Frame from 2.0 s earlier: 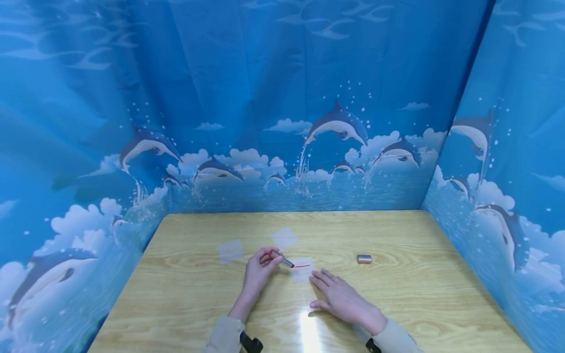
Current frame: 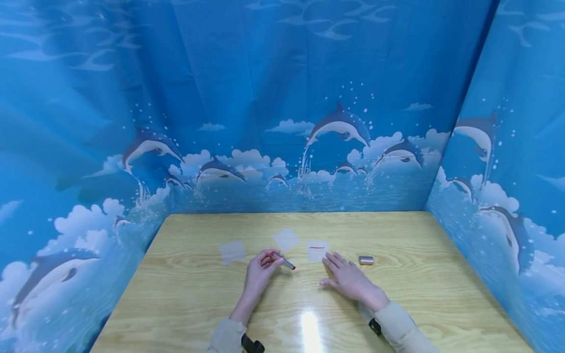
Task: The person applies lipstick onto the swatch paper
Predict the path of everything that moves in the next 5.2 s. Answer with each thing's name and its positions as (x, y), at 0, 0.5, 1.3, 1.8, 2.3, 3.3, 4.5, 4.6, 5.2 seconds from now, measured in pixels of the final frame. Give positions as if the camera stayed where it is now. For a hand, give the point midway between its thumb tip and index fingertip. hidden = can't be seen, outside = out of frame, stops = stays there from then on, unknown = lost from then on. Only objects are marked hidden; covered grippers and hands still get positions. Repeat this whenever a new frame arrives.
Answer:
red lipstick: (284, 261) (285, 262) (285, 262) (285, 262) (283, 261) (274, 255) stops
white swatch paper: (318, 251) (321, 246) (323, 240) stops
white swatch paper: (286, 239) (286, 239) (286, 239) (286, 239) (286, 239) (286, 239) (288, 243) (289, 243) (292, 252)
left hand: (280, 257) (281, 257) (281, 258) (280, 257) (278, 256) (268, 250) stops

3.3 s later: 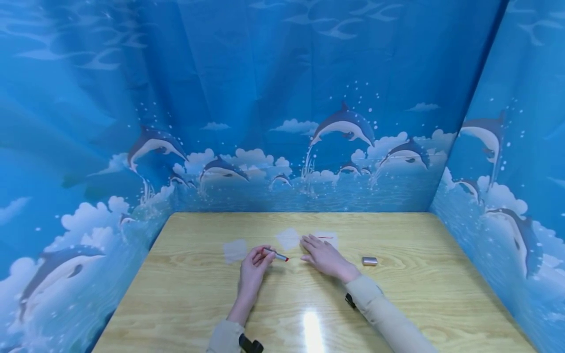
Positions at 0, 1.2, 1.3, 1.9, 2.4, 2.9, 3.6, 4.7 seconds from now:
red lipstick: (276, 255) (276, 254) (276, 254) (277, 255) (278, 255) (279, 255) (281, 254) (297, 249)
white swatch paper: (290, 239) (291, 242) (291, 243) (295, 252) (298, 255) (301, 259) (305, 261) (312, 266)
left hand: (271, 250) (271, 250) (271, 250) (272, 250) (274, 250) (274, 250) (276, 250) (293, 245)
right hand: (301, 249) (299, 255) (300, 256) (303, 267) (306, 272) (310, 277) (312, 279) unknown

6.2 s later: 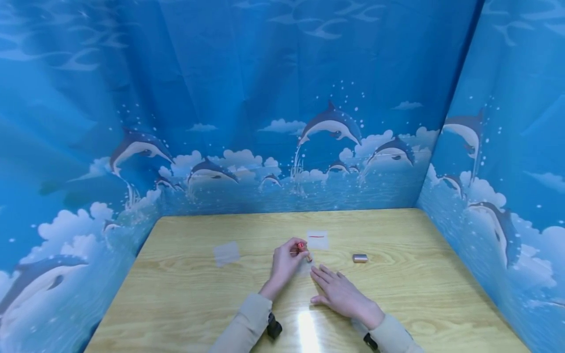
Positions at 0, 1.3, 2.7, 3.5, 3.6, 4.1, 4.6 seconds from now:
red lipstick: (305, 252) (305, 255) (298, 254) (295, 254) (294, 254) stops
left hand: (307, 249) (308, 252) (302, 252) (298, 252) (297, 252) stops

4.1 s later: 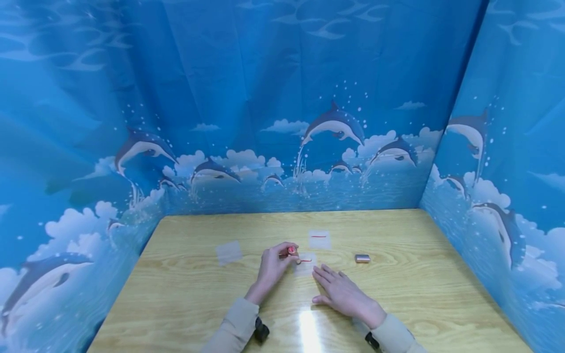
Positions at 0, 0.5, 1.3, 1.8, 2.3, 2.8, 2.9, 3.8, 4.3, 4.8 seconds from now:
red lipstick: (294, 255) (292, 255) (289, 255) (284, 253) (280, 255) (276, 254) (276, 254) (272, 255) stops
white swatch paper: (305, 265) (305, 265) (305, 265) (305, 265) (304, 264) (302, 262) (301, 262) (294, 256) (293, 249) (294, 244)
left hand: (298, 252) (296, 253) (291, 251) (281, 248) (276, 249) (272, 249) (271, 249) (267, 249) stops

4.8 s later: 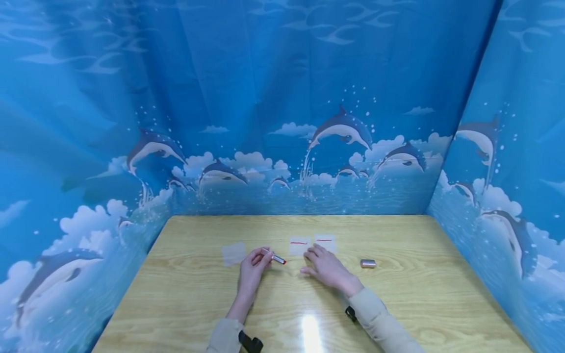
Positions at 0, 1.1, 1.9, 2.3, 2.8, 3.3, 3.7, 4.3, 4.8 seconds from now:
red lipstick: (274, 257) (261, 252) (243, 252) (239, 248) (236, 247) (236, 247) (238, 247) stops
white swatch paper: (234, 254) (234, 254) (234, 254) (234, 254) (238, 257) (239, 257) (244, 257) (258, 259) (267, 260)
left hand: (269, 251) (257, 249) (237, 249) (231, 245) (229, 245) (229, 245) (230, 243) (233, 244) (235, 244)
right hand: (302, 262) (294, 258) (266, 261) (252, 263) (242, 266) (245, 268) (253, 269) (266, 272) (275, 276)

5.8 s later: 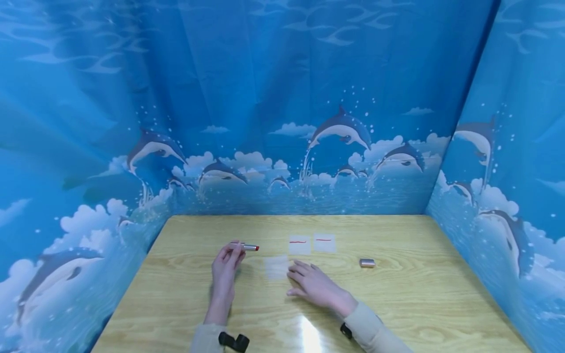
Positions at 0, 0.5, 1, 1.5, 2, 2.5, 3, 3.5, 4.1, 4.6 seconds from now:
red lipstick: (245, 246) (247, 248) (250, 248) (251, 247) (258, 245) (274, 243) (294, 245) (304, 248) (310, 251) (311, 253)
white swatch paper: (277, 268) (285, 269) (297, 268) (304, 267) (306, 265) stops
left hand: (238, 243) (240, 244) (243, 243) (244, 243) (252, 242) (269, 239) (290, 240) (302, 242) (310, 246) (313, 250)
right hand: (287, 283) (295, 284) (306, 284) (313, 282) (315, 285) (317, 286) unknown

